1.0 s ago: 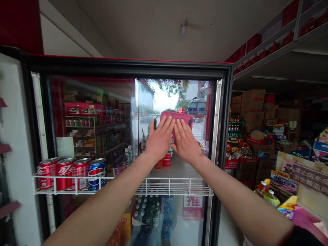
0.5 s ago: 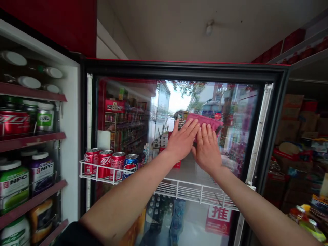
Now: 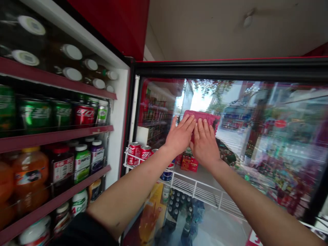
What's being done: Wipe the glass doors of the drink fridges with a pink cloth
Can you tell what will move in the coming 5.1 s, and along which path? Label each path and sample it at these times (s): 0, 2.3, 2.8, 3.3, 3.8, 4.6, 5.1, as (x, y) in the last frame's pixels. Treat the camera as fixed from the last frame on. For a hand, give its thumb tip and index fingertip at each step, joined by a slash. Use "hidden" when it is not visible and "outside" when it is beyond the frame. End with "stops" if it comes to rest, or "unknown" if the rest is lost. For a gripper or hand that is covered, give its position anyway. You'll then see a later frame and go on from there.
pink cloth: (200, 122) (150, 129) (165, 129) (193, 140) (239, 152) (297, 168) (317, 127)
left hand: (190, 132)/(196, 121) (142, 139)/(149, 129) (156, 141)/(162, 131) (184, 152)/(189, 141) (228, 166)/(235, 154) (279, 180)/(295, 169) (297, 142)/(313, 126)

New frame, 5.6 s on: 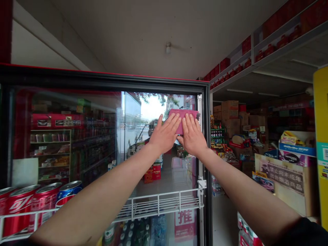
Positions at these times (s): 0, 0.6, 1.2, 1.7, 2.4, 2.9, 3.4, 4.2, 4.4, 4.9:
pink cloth: (183, 120) (164, 122) (126, 123) (89, 126) (32, 131) (21, 140) (20, 163) (52, 165) (63, 164) (100, 158)
left hand: (177, 134)/(181, 119) (159, 138)/(162, 122) (120, 141)/(123, 123) (80, 145)/(83, 126) (18, 151)/(27, 130) outside/(16, 142) outside/(17, 169) (29, 193)/(53, 168) (43, 189)/(63, 168) (88, 179)/(99, 163)
right hand: (177, 136)/(182, 118) (158, 140)/(162, 121) (120, 143)/(124, 122) (77, 148)/(85, 125) (9, 156)/(25, 130) (0, 165)/(13, 142) outside/(10, 168) (34, 193)/(44, 174) (48, 190)/(58, 170) (94, 182)/(95, 164)

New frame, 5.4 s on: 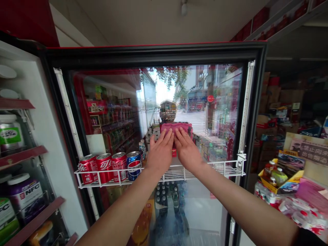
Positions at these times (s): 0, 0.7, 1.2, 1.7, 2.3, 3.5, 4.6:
pink cloth: (175, 131) (154, 125) (183, 125) (219, 126) (233, 88) (221, 114) (225, 102)
left hand: (169, 146)/(175, 133) (154, 137)/(153, 128) (183, 137)/(182, 128) (214, 136)/(216, 127) (228, 100)/(233, 88) (211, 127)/(220, 115) (221, 116)/(222, 103)
right hand: (179, 145)/(172, 135) (159, 138)/(154, 129) (189, 138)/(181, 129) (223, 137)/(215, 128) (233, 102)/(229, 90) (217, 127)/(216, 115) (217, 119)/(223, 101)

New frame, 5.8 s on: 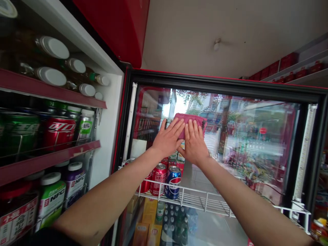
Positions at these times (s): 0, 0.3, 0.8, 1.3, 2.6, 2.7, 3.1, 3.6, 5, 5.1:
pink cloth: (189, 125) (170, 122) (145, 120) (143, 135) (165, 144) (177, 147) (193, 150) (144, 131) (254, 127) (262, 129)
left hand: (183, 139)/(186, 124) (164, 136)/(167, 121) (138, 131)/(141, 117) (135, 148)/(139, 136) (150, 168)/(141, 153) (153, 171)/(144, 156) (149, 179)/(140, 160) (136, 189)/(127, 167) (215, 189)/(206, 165) (217, 189)/(209, 165)
right hand: (176, 144)/(185, 124) (158, 142)/(166, 122) (137, 137)/(141, 117) (138, 150)/(138, 135) (163, 160)/(154, 146) (174, 162)/(165, 148) (188, 161)/(180, 148) (134, 146)/(133, 129) (237, 138)/(247, 119) (242, 138)/(254, 120)

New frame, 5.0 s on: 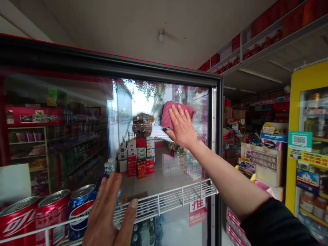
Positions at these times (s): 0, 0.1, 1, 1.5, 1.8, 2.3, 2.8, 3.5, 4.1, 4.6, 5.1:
pink cloth: (176, 115) (182, 116) (183, 142) (135, 146) (94, 152) (22, 165) (67, 161) (146, 154) (227, 135) (223, 135) (220, 119)
left hand: (130, 204)/(119, 177) (133, 202)/(122, 175) (129, 211)/(117, 181) (80, 224)/(57, 194) (44, 227)/(20, 195) outside (54, 191)/(39, 169) (142, 178)/(127, 156) (217, 164)/(198, 151) (223, 160)/(207, 151) (225, 163)/(206, 154)
right hand: (165, 130)/(169, 108) (170, 129)/(175, 108) (171, 154)/(178, 135) (125, 164)/(119, 145) (82, 173)/(71, 155) (7, 197)/outside (62, 184)/(40, 178) (145, 166)/(132, 159) (238, 128)/(228, 123) (217, 146)/(223, 132) (216, 130)/(220, 116)

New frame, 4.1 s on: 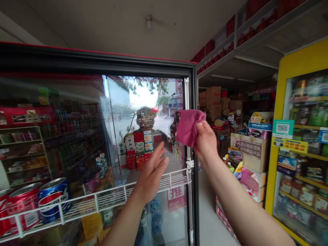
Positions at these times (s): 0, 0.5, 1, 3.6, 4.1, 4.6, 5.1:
pink cloth: (190, 127) (193, 127) (190, 112) hidden hidden hidden hidden
left hand: (167, 155)/(163, 143) (179, 151)/(174, 143) (179, 154)/(173, 146) unknown
right hand: (197, 120)/(192, 116) (188, 138)/(192, 124) (187, 123)/(190, 109) unknown

